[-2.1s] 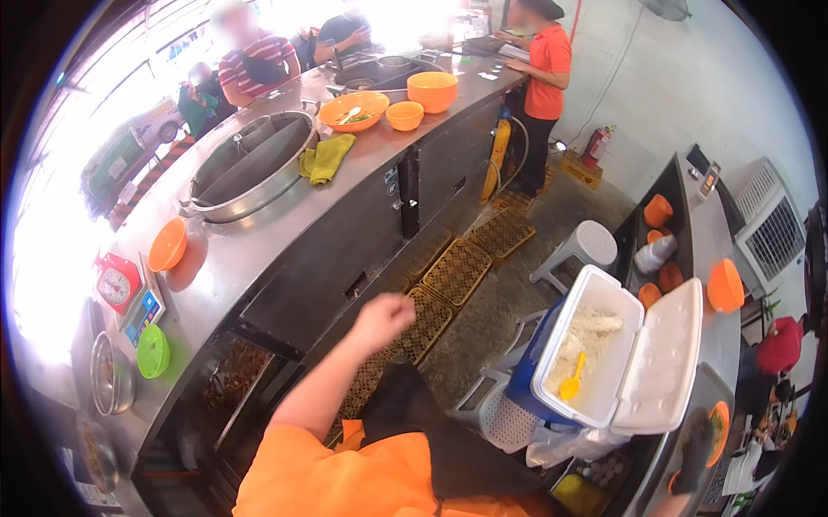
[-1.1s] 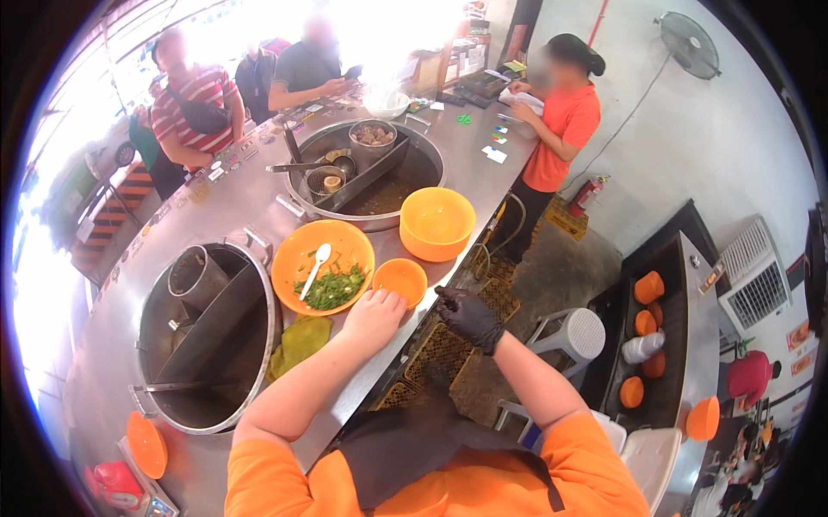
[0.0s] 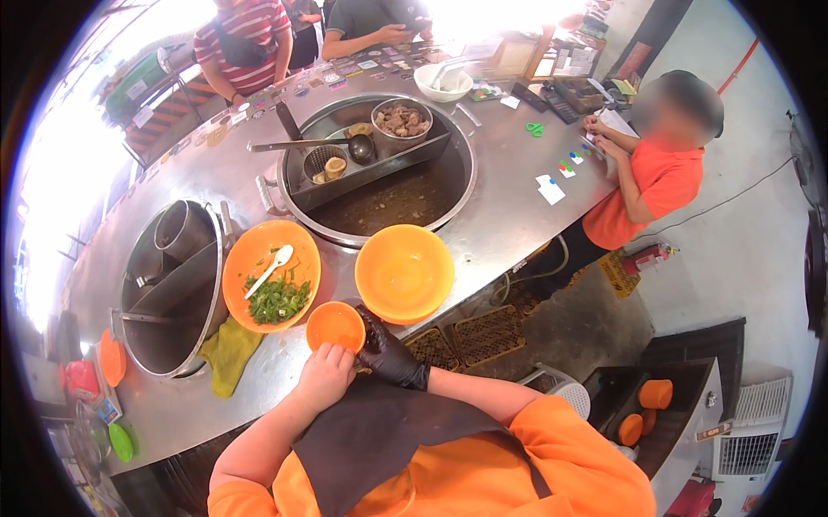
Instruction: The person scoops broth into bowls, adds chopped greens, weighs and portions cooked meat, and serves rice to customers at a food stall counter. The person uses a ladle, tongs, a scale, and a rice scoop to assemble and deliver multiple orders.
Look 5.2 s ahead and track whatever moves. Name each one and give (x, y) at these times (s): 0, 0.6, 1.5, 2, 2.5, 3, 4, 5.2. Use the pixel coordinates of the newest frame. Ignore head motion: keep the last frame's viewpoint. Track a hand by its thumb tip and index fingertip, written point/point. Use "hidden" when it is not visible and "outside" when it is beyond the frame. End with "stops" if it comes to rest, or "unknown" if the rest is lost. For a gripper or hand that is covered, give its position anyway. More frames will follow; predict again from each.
small orange soup bowl: (335, 328) (335, 331) (325, 335) (338, 329) (325, 330) (241, 387) (210, 366) (158, 321)
long metal ladle: (142, 318) (142, 318) (142, 318) (142, 318) (140, 313) (145, 320) (157, 338) (42, 350)
left hand: (350, 370)/(349, 354) (333, 358)/(325, 345) (307, 347)/(300, 328) (155, 337)/(153, 327) (153, 316)/(152, 313) (151, 328)/(151, 326) (150, 321)/(156, 323) unknown
right hand: (354, 347)/(357, 309) (363, 343)/(364, 311) (349, 339)/(356, 321) (369, 332)/(364, 312) (339, 343)/(355, 321) (255, 396)/(269, 364) (225, 371)/(233, 351) (166, 326)/(170, 307)

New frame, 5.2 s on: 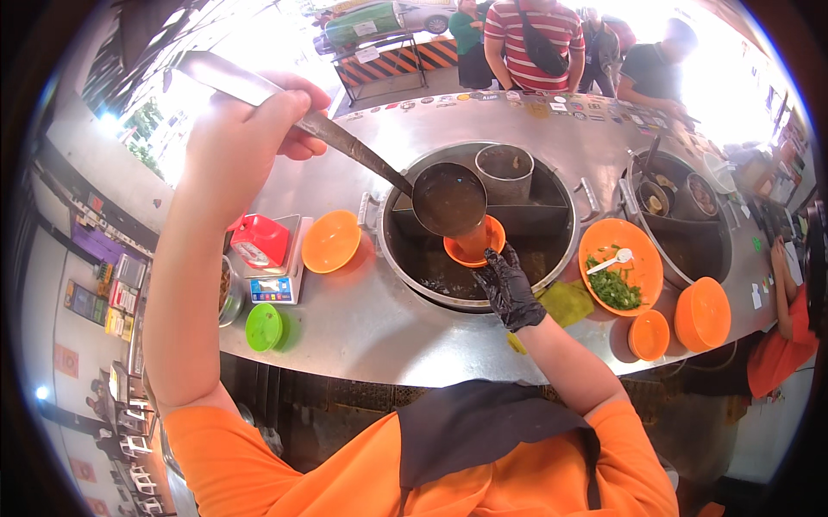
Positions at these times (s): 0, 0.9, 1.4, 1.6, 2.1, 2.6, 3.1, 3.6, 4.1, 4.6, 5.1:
small orange soup bowl: (475, 242) (497, 254) (545, 271) (564, 282) (623, 333) (652, 342) (655, 335) (656, 334) (657, 333) (660, 330) (654, 320)
long metal ladle: (356, 151) (351, 196) (441, 278) (454, 281) (438, 239) stops
white plastic spoon: (611, 261) (611, 261) (611, 261) (611, 261) (611, 261) (622, 248) (594, 292) (605, 268) (603, 291) (614, 295) (672, 279)
left hand: (295, 97)/(312, 100) (281, 150)/(296, 152) (432, 301)/(438, 286) (419, 311)/(439, 292) (544, 265)/(546, 263) (610, 250)/(605, 247) (575, 282)/(584, 280) (585, 262)/(587, 257) (597, 287)/(591, 290) (607, 292)/(603, 294) (648, 271)/(658, 265)
right hand: (489, 252)/(492, 236) (517, 270)/(518, 255) (563, 291)/(564, 274) (582, 303)/(584, 283) (637, 354)/(637, 334) (663, 363)/(663, 344) (666, 355)/(666, 336) (667, 352)/(667, 337) (668, 353)/(668, 335) (671, 350)/(673, 332) (667, 340)/(665, 323)

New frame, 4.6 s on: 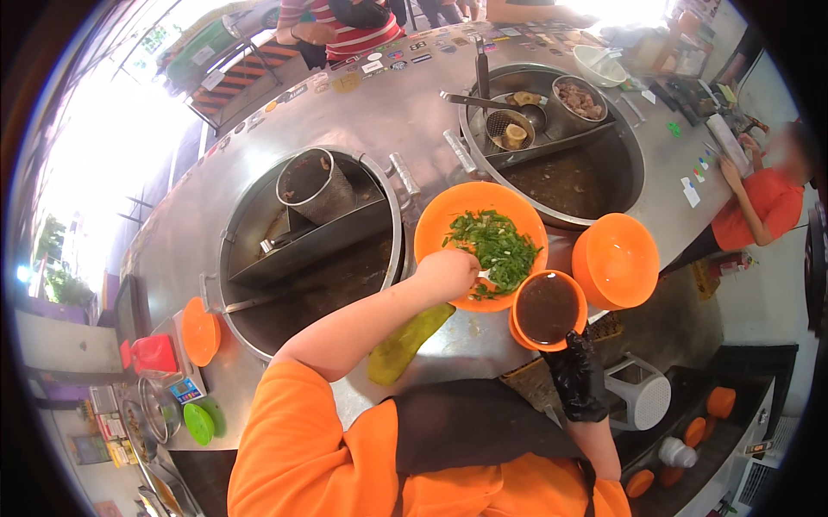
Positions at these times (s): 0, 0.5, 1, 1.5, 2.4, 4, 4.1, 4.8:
small orange soup bowl: (550, 310) (535, 300) (546, 304) (529, 299) (569, 428) outside outside outside
white plastic spoon: (483, 275) (531, 266) (472, 269) (514, 270) (457, 299) hidden hidden hidden
left hand: (472, 275)/(472, 275) (492, 265)/(508, 248) (457, 269)/(456, 267) (480, 270)/(499, 257) (536, 350)/(555, 338) (558, 514)/(560, 511) (551, 516)/(553, 513) (520, 503)/(523, 503)
right hand: (569, 335)/(572, 304) (561, 324)/(559, 294) (571, 325)/(571, 296) (558, 319)/(554, 290) (574, 484)/(585, 457) outside outside outside

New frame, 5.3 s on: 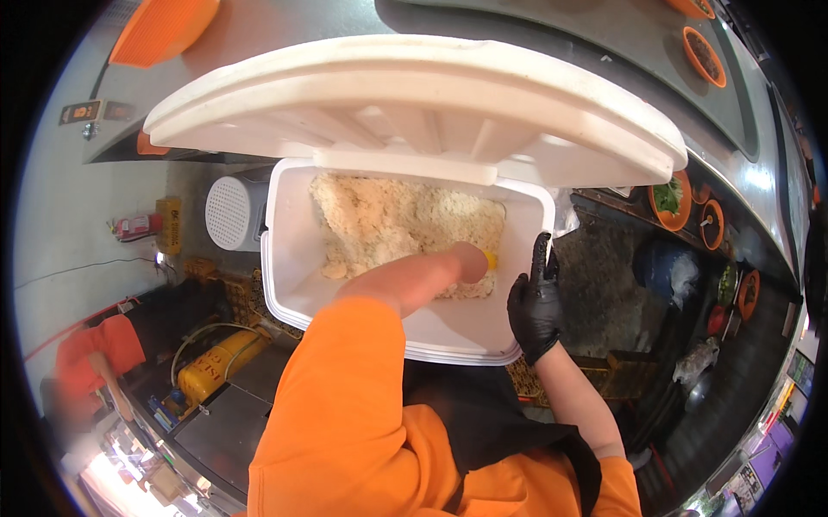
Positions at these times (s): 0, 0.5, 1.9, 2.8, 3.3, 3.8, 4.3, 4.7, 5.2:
yellow rice scoop: (488, 260) (479, 280) hidden (660, 243) (477, 319) hidden hidden hidden hidden
left hand: (469, 273)/(473, 271) (470, 304)/(468, 301) unknown
right hand: (527, 280)/(544, 236) (527, 279)/(545, 235) (807, 273)/(802, 253) (786, 218)/(804, 199) (754, 211)/(778, 186) (574, 357)/(551, 355) outside outside outside

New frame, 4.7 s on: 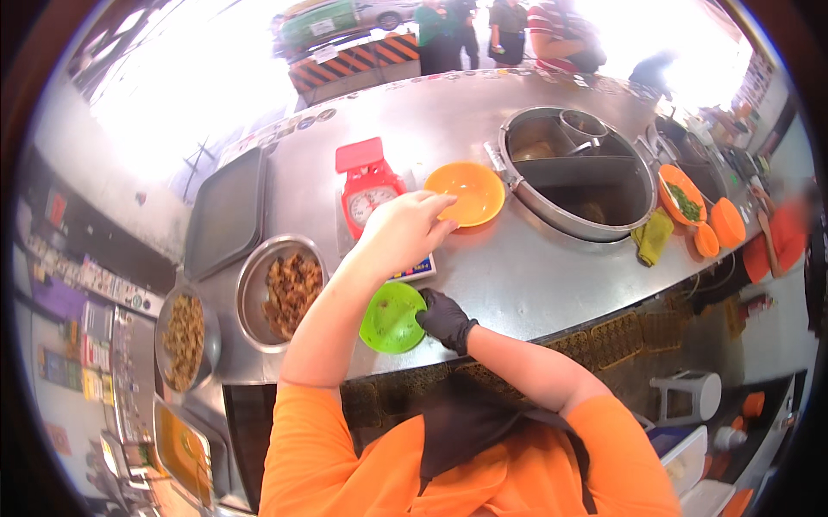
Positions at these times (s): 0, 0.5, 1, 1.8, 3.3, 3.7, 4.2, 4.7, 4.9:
green plastic bowl: (392, 318) (570, 292) (641, 241) (612, 167) (606, 169) (606, 157) (605, 169) stops
metal tongs: (582, 146) (582, 146) (577, 139) (553, 135) hidden (600, 120) (600, 119) (600, 119) (575, 118)
left hand: (451, 223)/(451, 200) (550, 162)/(554, 151) (573, 156)/(572, 146) (559, 125)/(552, 118) (565, 124)/(562, 125) (586, 94)/(578, 92) (570, 126)/(567, 127) (586, 97)/(580, 94) (567, 102)/(560, 101)
right hand: (417, 315)/(416, 300) (593, 295)/(586, 281) (657, 236)/(648, 233) (625, 156)/(619, 162) (622, 166)/(617, 165) (621, 154)/(612, 153) (620, 170)/(614, 165) (619, 155)/(613, 155) (620, 162)/(615, 159)

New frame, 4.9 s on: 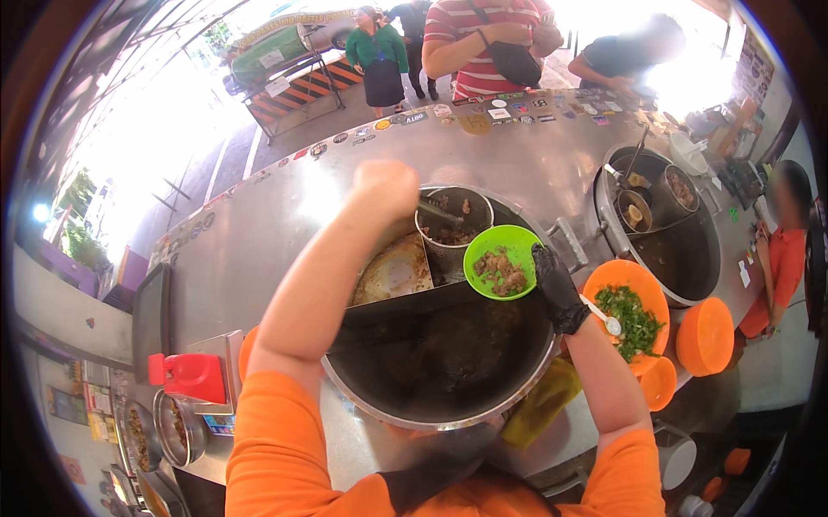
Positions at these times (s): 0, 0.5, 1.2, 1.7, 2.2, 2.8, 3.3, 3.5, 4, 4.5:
green plastic bowl: (503, 262) (498, 266) (504, 261) (497, 255) (282, 315) (165, 337) (165, 339) (175, 336) (267, 353) (299, 421)
metal tongs: (437, 211) (441, 221) (428, 223) (411, 226) (99, 365) (101, 401) (106, 396) (101, 398) (105, 398) (133, 361)
left hand: (406, 200)/(399, 198) (413, 208)/(410, 207) (431, 212)/(430, 211) (356, 233)/(350, 224) (103, 392)/(89, 371) (114, 437)/(104, 423) (119, 436)/(111, 422) (118, 440)/(110, 427) (122, 442)/(116, 429) (146, 415)/(131, 390)
right hand: (533, 254)/(530, 245) (526, 253)/(528, 246) (531, 267)/(530, 244) (525, 260)/(523, 238) (299, 293)/(297, 292) (166, 321)/(176, 329) (165, 333)/(179, 332) (183, 339)/(192, 337) (281, 372)/(269, 336) (304, 424)/(314, 400)

